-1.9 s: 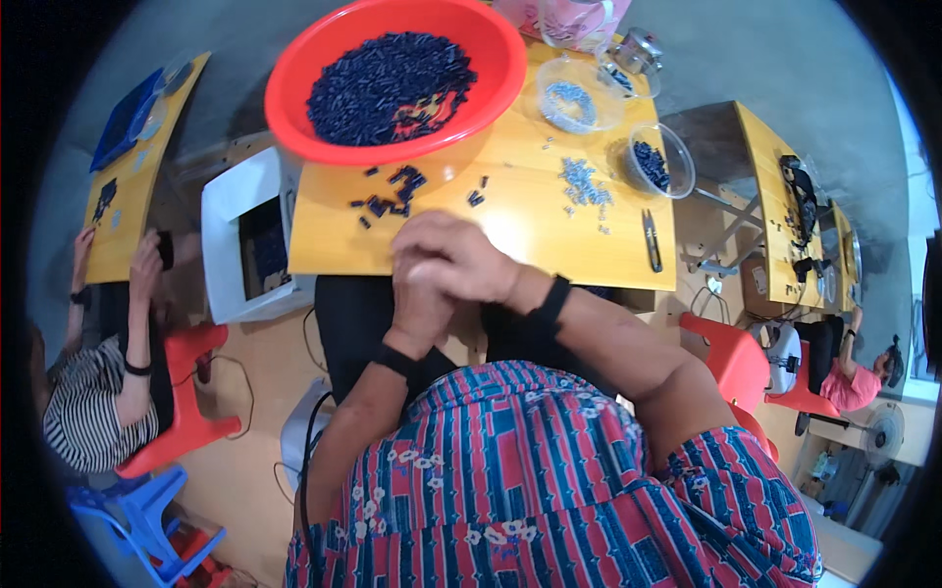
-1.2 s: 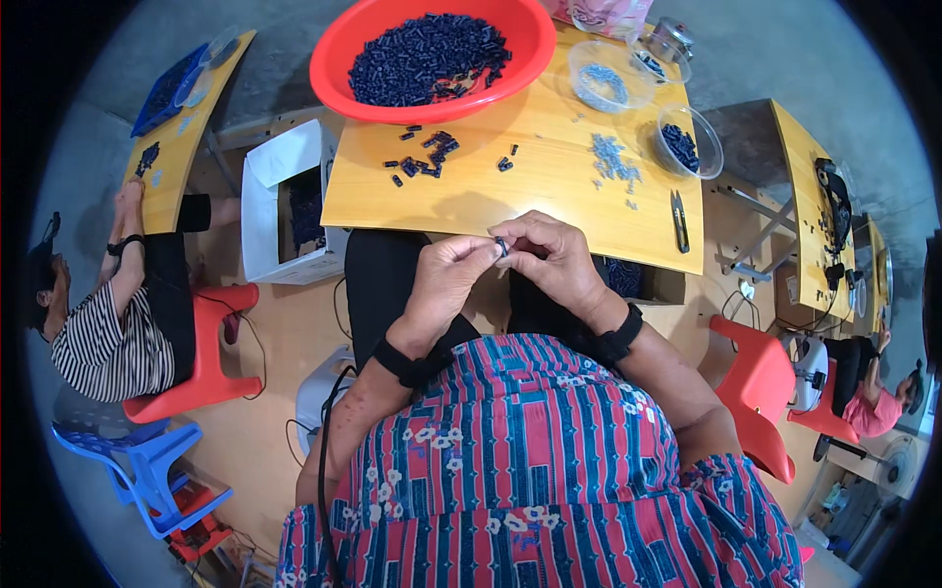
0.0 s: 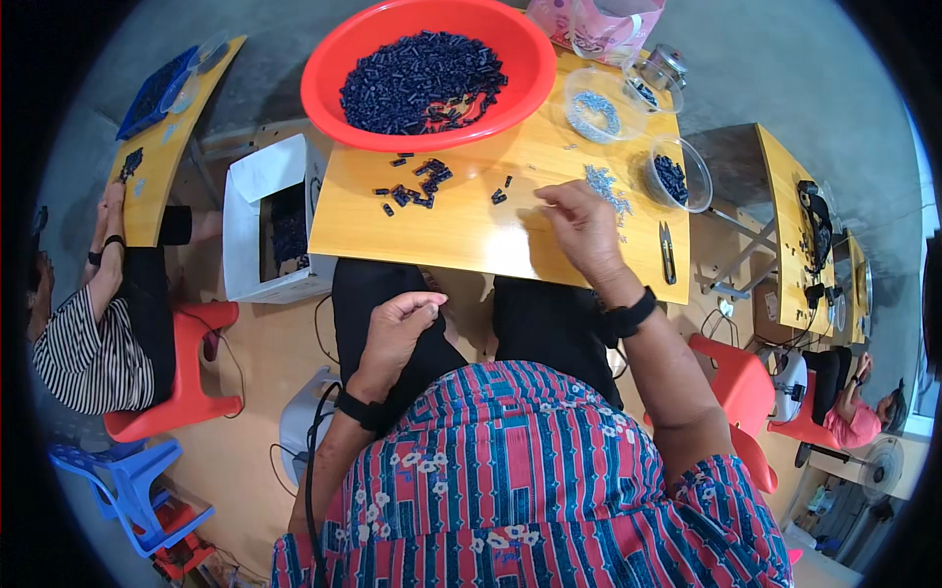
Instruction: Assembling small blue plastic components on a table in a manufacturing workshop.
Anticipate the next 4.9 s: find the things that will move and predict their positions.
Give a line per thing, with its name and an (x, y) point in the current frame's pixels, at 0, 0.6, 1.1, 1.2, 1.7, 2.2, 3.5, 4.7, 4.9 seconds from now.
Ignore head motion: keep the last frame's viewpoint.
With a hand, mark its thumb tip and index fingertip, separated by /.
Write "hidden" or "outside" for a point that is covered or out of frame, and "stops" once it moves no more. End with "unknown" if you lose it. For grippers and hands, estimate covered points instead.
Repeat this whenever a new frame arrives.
dark blue plastic tube piece: (500, 198) (500, 198) (505, 207) (506, 214) (491, 283) (477, 316) (488, 314) stops
left hand: (433, 307)/(443, 299) (432, 311)/(444, 302) (431, 311)/(442, 301) (433, 311)/(444, 301) (461, 300)/(475, 299) (473, 316)/(479, 312) (482, 321)/(485, 316) stops
right hand: (548, 211)/(542, 195) (519, 198)/(514, 190) (518, 213)/(515, 204) (521, 218)/(516, 208) (505, 275)/(501, 268) (488, 318)/(479, 307) (617, 254)/(619, 249) (630, 237)/(628, 234) (637, 237)/(631, 224)

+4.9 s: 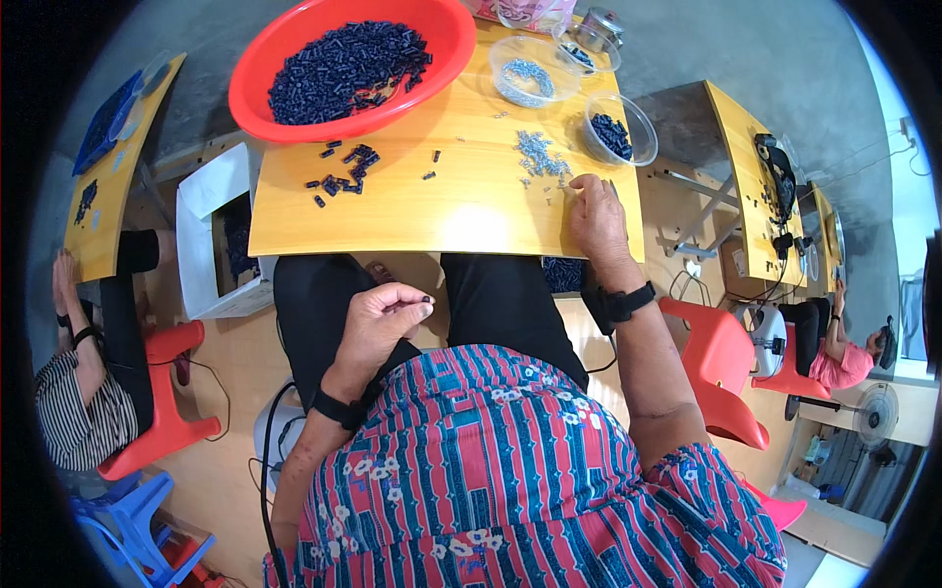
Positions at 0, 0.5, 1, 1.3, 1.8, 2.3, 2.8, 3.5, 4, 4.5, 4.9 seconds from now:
dark blue plastic tube piece: (427, 300) (436, 307) (451, 304) (449, 310) (437, 320) (438, 315) (437, 319) (441, 325) stops
tiny light blue plastic insert: hidden hidden (475, 296) (459, 314) (444, 316) hidden hidden hidden hidden hidden hidden
left hand: (426, 306)/(428, 303) (433, 315)/(435, 311) (452, 313)/(454, 305) (451, 319)/(452, 312) (443, 329)/(445, 323) (443, 326)/(443, 317) (442, 326)/(443, 320) (444, 335)/(444, 326) stops
right hand: (582, 199)/(574, 186) (573, 202)/(565, 188) (482, 292)/(465, 268) (466, 310)/(449, 289) (450, 312)/(429, 301) (447, 309)/(433, 309) (453, 319)/(437, 312) (452, 314)/(445, 308) (449, 318)/(443, 314) (454, 319)/(446, 317) (459, 325)/(444, 324)

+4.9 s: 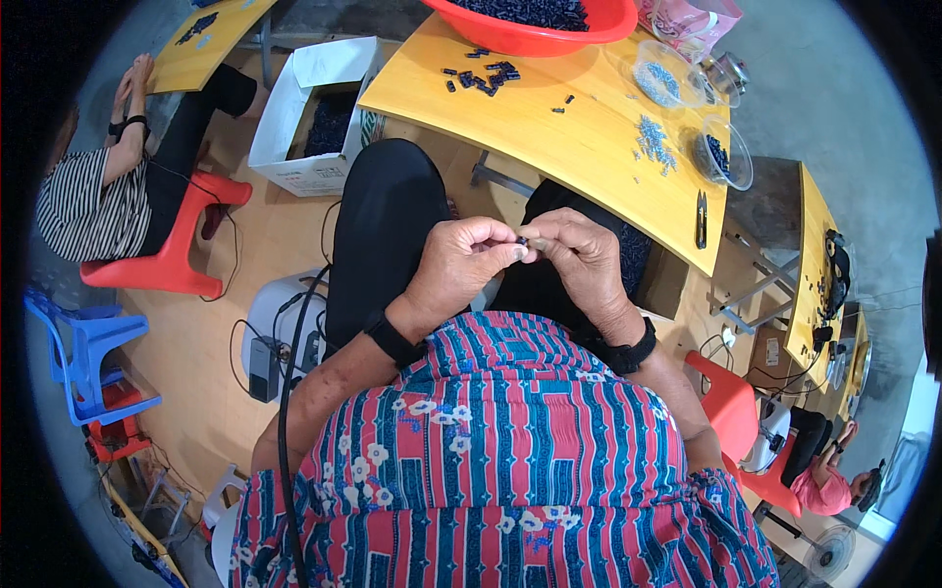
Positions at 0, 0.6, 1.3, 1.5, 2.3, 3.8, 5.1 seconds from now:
dark blue plastic tube piece: (521, 241) (515, 230) (510, 229) (510, 229) (507, 231) (493, 215) (507, 233)
dark blue plastic tube piece: (558, 110) (558, 110) (558, 110) (558, 110) hidden hidden (514, 227)
left hand: (520, 249)/(524, 244) (512, 240)/(516, 235) (509, 238)/(511, 234) (506, 237)/(508, 231) (502, 239)/(508, 235) (493, 229)/(495, 215) (502, 244)/(503, 237)
right hand: (536, 247)/(525, 235) (535, 238)/(524, 226) (541, 235)/(528, 219) (573, 158)/(567, 144) (565, 145)/(567, 138) (513, 234)/(511, 222) (525, 225)/(515, 217)

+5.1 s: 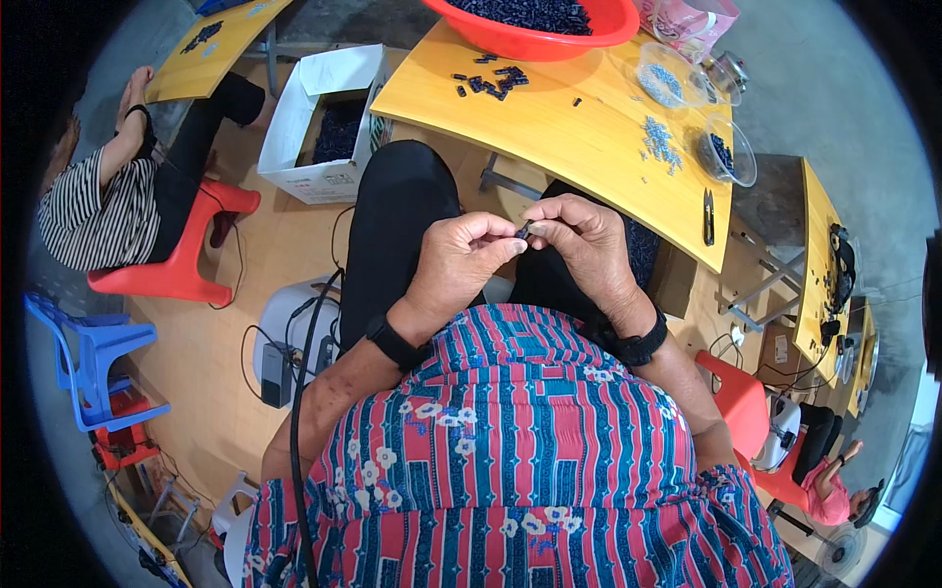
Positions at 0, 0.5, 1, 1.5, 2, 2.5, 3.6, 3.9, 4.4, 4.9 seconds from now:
dark blue plastic tube piece: (521, 234) (520, 237) (515, 230) (517, 232) (517, 234) (512, 223) (544, 158) (547, 160) hidden hidden
left hand: (516, 244)/(517, 237) (517, 249)/(517, 242) (512, 239)/(514, 234) (514, 245)/(520, 236) (514, 246)/(519, 237) (510, 233)/(513, 229) (538, 165)/(535, 158) (542, 165)/(538, 157) (543, 162)/(540, 151) (538, 157)/(536, 140)
right hand: (538, 225)/(528, 217) (535, 234)/(529, 222) (532, 232)/(517, 218) (532, 230)/(518, 216) (531, 233)/(516, 220) (526, 228)/(516, 214) (557, 106)/(541, 94) (559, 90)/(529, 82) (516, 109)/(497, 106) (501, 122)/(488, 110)

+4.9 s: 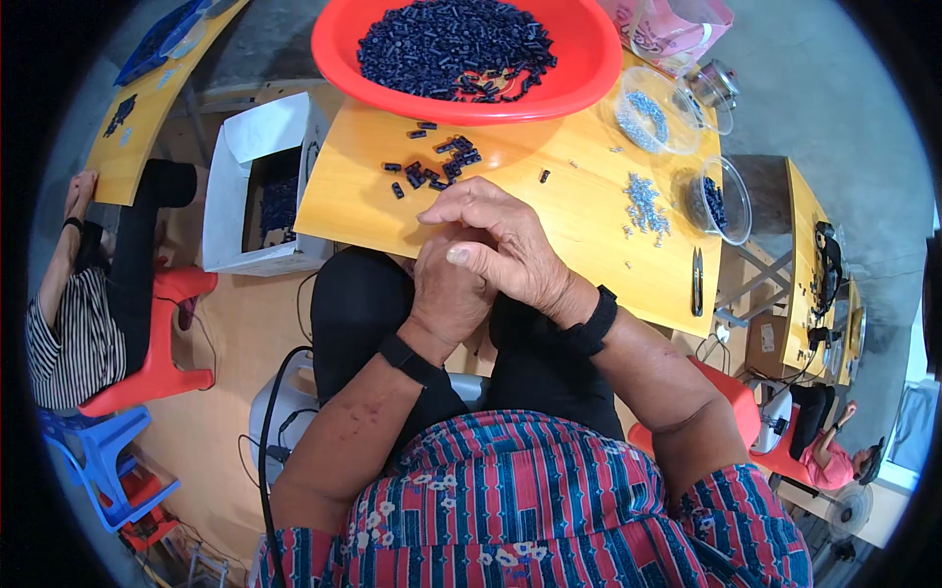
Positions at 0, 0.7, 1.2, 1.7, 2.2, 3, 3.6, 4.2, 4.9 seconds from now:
left hand: (502, 253)/(497, 232) (504, 268)/(503, 257) (507, 264)/(505, 254) (505, 259)/(502, 239) (503, 265)/(499, 240) (515, 305)/(515, 309) (497, 369)/(506, 347) (472, 354)/(482, 331) (465, 352)/(478, 330)
right hand: (452, 259)/(433, 221) (502, 195)/(470, 184) (531, 170)/(471, 160) (447, 285)/(428, 229) (435, 288)/(425, 224) (521, 322)/(516, 293) (737, 201)/(751, 182) (825, 362)/(825, 340) (783, 345)/(782, 316)

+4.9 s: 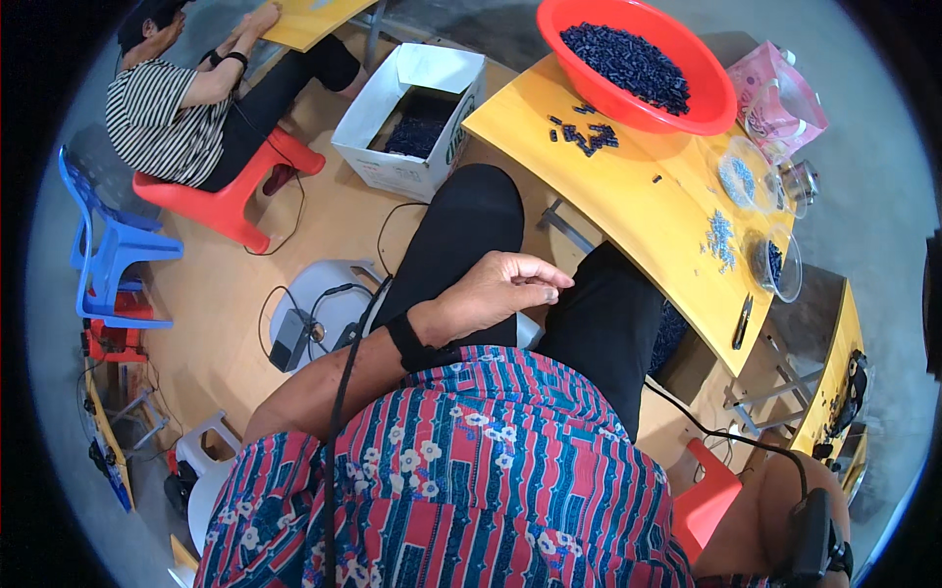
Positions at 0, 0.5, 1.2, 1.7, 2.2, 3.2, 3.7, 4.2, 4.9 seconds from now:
dark blue plastic tube piece: (656, 178) (656, 178) (656, 178) (664, 197) (664, 207) stops
dark blue plastic tube piece: hidden hidden hidden hidden hidden (575, 167) (602, 215) (612, 273) (621, 290)
left hand: (552, 297)/(567, 287) (555, 300)/(569, 292) (579, 296)/(592, 289) (583, 305)/(598, 297) (575, 272)/(587, 262) (567, 172)/(572, 161) (594, 221)/(600, 214) (604, 272)/(610, 265) (612, 297)/(623, 283)
right hand: (830, 321)/(830, 296) (810, 306)/(813, 286) (681, 208)/(674, 190) (665, 204)/(664, 201) (663, 212)/(660, 205) (663, 242)/(667, 222) (635, 249)/(638, 230) (622, 282)/(622, 273) (629, 297)/(638, 273)

